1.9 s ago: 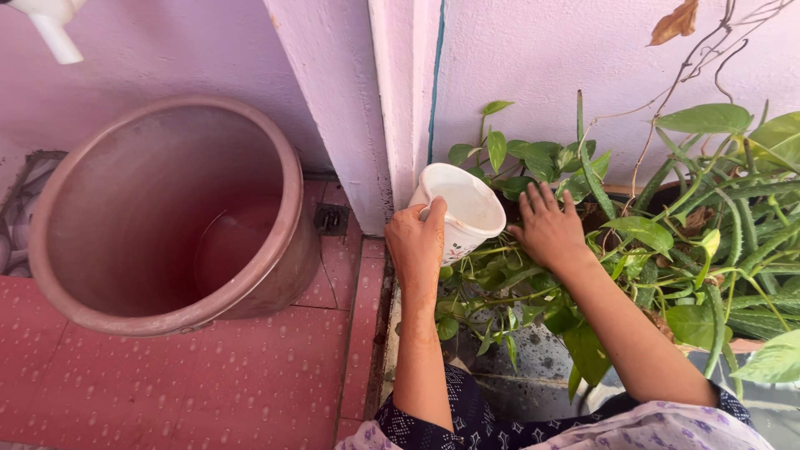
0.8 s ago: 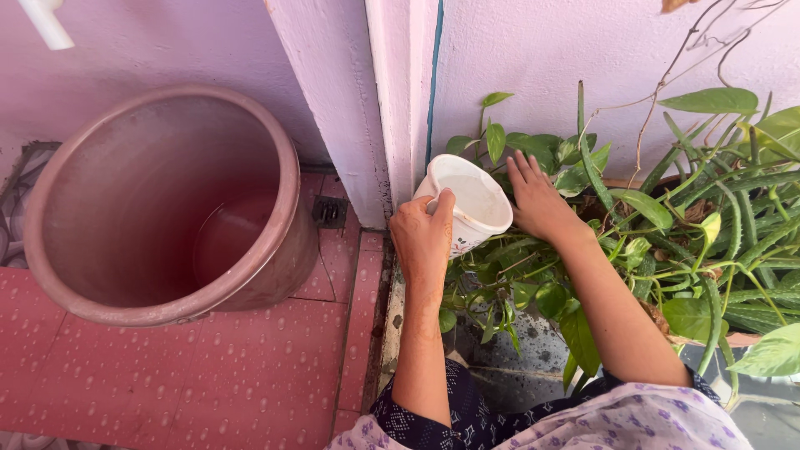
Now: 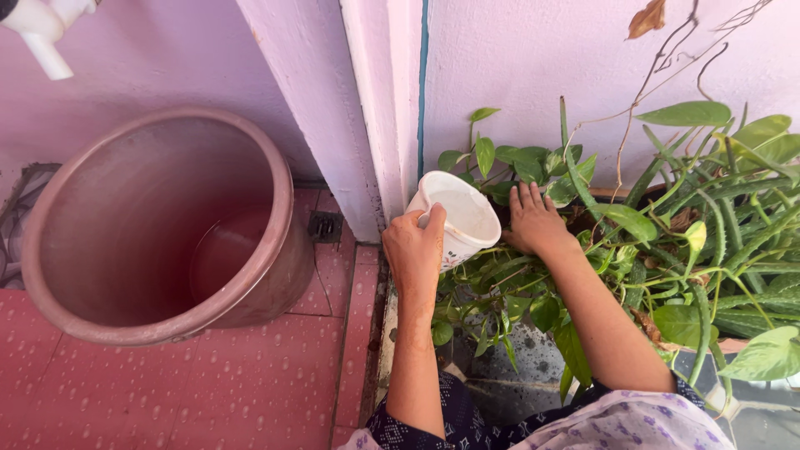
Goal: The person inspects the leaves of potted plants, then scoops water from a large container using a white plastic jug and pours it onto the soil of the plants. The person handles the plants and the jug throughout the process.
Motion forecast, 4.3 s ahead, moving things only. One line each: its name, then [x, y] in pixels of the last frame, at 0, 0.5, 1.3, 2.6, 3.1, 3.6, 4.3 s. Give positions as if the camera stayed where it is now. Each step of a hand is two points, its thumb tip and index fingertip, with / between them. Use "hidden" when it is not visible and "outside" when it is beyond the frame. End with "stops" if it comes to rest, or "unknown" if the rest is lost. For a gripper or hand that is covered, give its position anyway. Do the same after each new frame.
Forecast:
left hand: [438, 202]/[428, 226] [451, 201]/[437, 223] [451, 202]/[443, 219] stops

